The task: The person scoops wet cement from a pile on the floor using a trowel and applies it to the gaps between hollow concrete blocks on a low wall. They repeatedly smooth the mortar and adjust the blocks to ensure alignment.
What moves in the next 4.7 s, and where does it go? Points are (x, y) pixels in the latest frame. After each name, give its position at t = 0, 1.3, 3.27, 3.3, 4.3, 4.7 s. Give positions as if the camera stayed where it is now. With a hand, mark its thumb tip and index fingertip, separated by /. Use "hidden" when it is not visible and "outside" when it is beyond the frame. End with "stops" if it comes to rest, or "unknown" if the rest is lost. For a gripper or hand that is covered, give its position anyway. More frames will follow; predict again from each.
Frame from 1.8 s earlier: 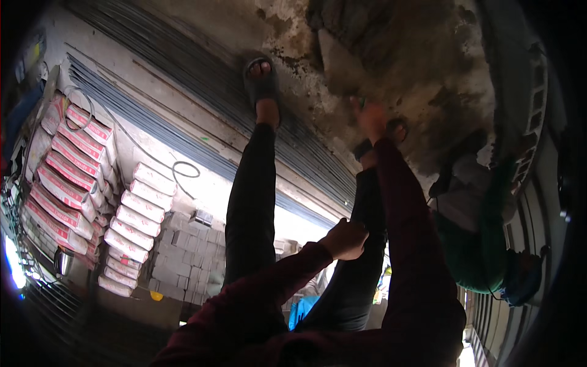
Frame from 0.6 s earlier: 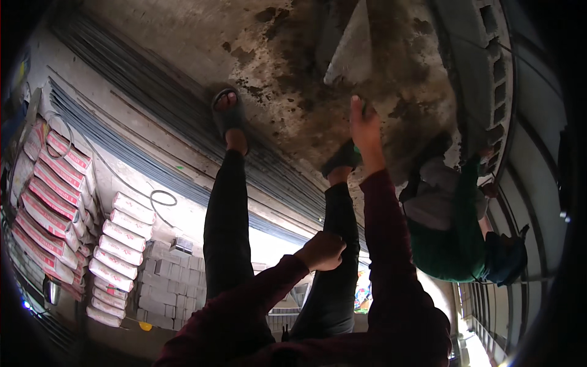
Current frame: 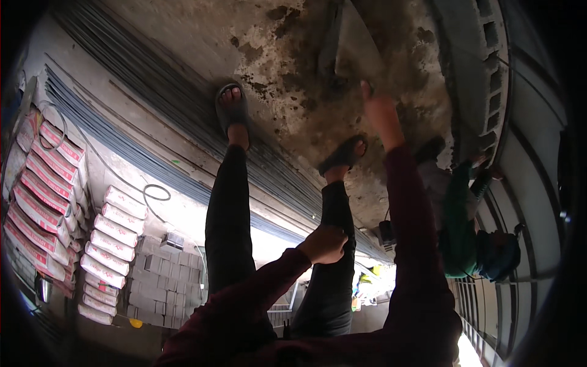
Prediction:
trowel with green handle: (356, 50) (338, 90) (341, 68) (331, 58) (387, 199) (365, 294)
left hand: (341, 248)/(339, 242) (332, 252)/(329, 247) (330, 254)/(331, 247) (330, 252)/(331, 245) (248, 229)/(246, 218) (147, 242)/(136, 219)
right hand: (358, 99)/(371, 97) (334, 105)/(334, 103) (334, 89)/(337, 88) (332, 76)/(333, 80) (364, 234)/(361, 229) (342, 309)/(338, 308)

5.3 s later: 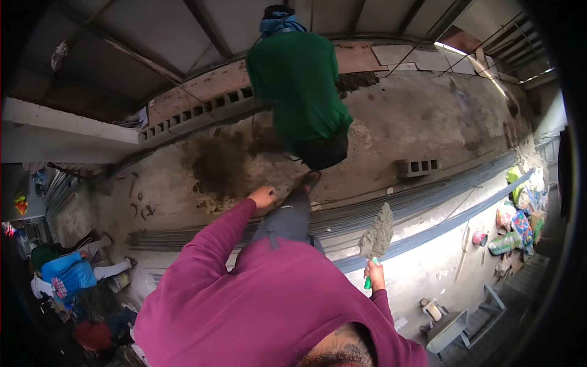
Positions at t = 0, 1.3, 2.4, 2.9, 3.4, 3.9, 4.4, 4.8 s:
trowel with green handle: (377, 239) (415, 93) (392, 86) (388, 86) (382, 84) (382, 78) (390, 87) (361, 88)
left hand: (274, 198)/(273, 195) (380, 170)/(374, 170) (406, 117)/(395, 117) (408, 122)/(397, 122) (406, 120)/(395, 119) (406, 116)/(397, 115) (407, 119)/(398, 116) (409, 122)/(400, 120)
right hand: (368, 260)/(369, 264) (430, 100)/(430, 102) (407, 85)/(407, 85) (403, 84)/(404, 84) (397, 83)/(398, 84) (394, 81)/(393, 79) (398, 93)/(400, 98) (364, 94)/(364, 99)

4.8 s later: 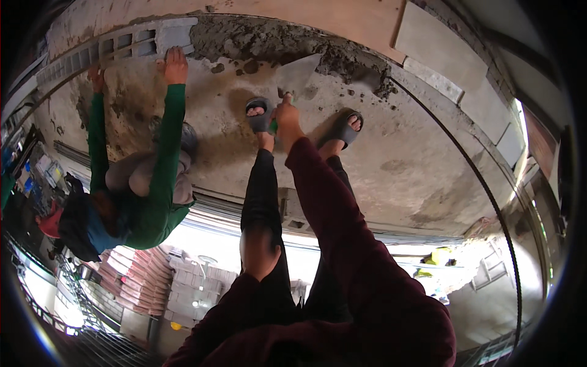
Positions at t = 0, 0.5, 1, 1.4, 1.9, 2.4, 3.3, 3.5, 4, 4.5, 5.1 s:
trowel with green handle: (295, 75) (262, 82) (246, 126) (238, 122) (226, 140) (221, 142) (80, 177) (88, 184) (137, 218) (176, 268) (133, 244)
left hand: (276, 247)/(267, 231) (254, 232)/(244, 219) (241, 214)/(236, 202) (222, 215)/(221, 201) (218, 220)/(219, 211) (150, 202)/(147, 192) (119, 200)/(128, 195) (120, 201)/(128, 194) (130, 209)/(134, 203) (115, 219)/(116, 208) (99, 206)/(104, 200)
right hand: (290, 94)/(279, 107) (293, 90)/(287, 104) (308, 115)/(326, 138) (311, 113)/(337, 141) (309, 128)/(334, 150) (313, 127)/(337, 154) (137, 181)/(150, 200) (155, 183)/(166, 205) (227, 199)/(242, 219) (258, 216)/(265, 238) (214, 218)/(224, 231)

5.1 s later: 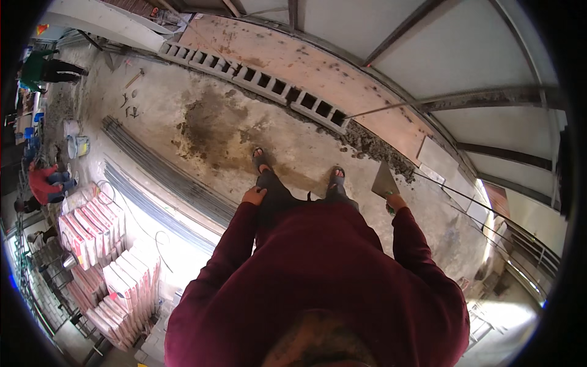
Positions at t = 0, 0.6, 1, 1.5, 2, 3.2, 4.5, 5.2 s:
trowel with green handle: (384, 183) (324, 167) (296, 149) (284, 142) stops
left hand: (264, 189)/(259, 189) (212, 176)/(211, 174) (239, 140)/(234, 137) (288, 117)/(283, 110) (291, 110)/(286, 101) stops
right hand: (383, 196)/(386, 202) (328, 182)/(331, 194) (300, 162)/(304, 171) (292, 152)/(293, 153) (291, 153)/(291, 151) (333, 131)/(330, 134) stops

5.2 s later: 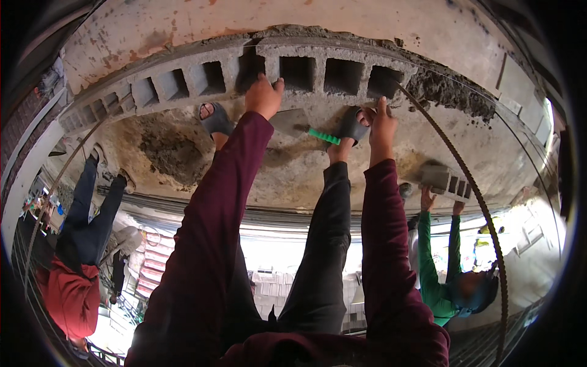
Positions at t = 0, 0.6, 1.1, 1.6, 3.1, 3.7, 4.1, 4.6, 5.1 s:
trowel with green handle: (293, 124) (293, 124) (293, 124) (293, 124) (293, 124) (293, 124) (281, 135) (276, 212) (309, 257)
hollow concrete block: (339, 75) (338, 75) (337, 79) (337, 77) (351, 70) (341, 77) stops
left hand: (281, 80)/(260, 76) (280, 76)/(259, 72) (272, 57)/(257, 60) (271, 60)/(256, 66) (275, 42)/(270, 54) (222, 191)/(217, 185) (251, 217)/(255, 212) (248, 255)/(252, 247) (253, 268)/(248, 258)
right hand: (384, 98)/(374, 103) (384, 95)/(372, 101) (400, 90)/(394, 89) (396, 92)/(391, 93) (406, 79)/(400, 86) (334, 143)/(341, 131) (309, 158)/(318, 151) (293, 227)/(300, 220) (313, 266)/(321, 263)

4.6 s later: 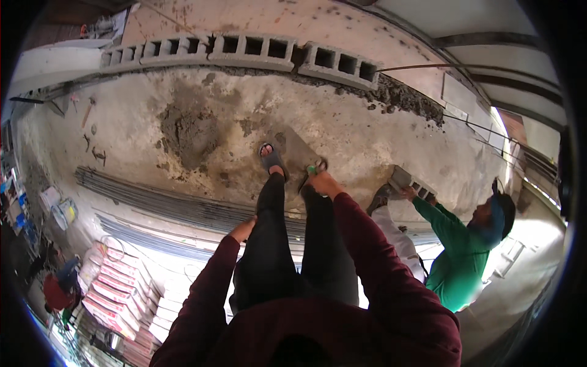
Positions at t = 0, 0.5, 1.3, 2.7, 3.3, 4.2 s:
trowel with green handle: (301, 153) (327, 204) (362, 236) (289, 124) (278, 118) (274, 91)
left hand: (257, 217)/(257, 219) (259, 237)/(250, 233) (235, 254)/(228, 247) (199, 191)/(193, 188) (251, 54)/(238, 44) (249, 61)/(238, 63)
right hand: (310, 178)/(314, 177) (327, 227)/(333, 229) (360, 249)/(362, 252) (306, 154)/(310, 154) (298, 125)/(300, 126) (288, 63)/(296, 65)

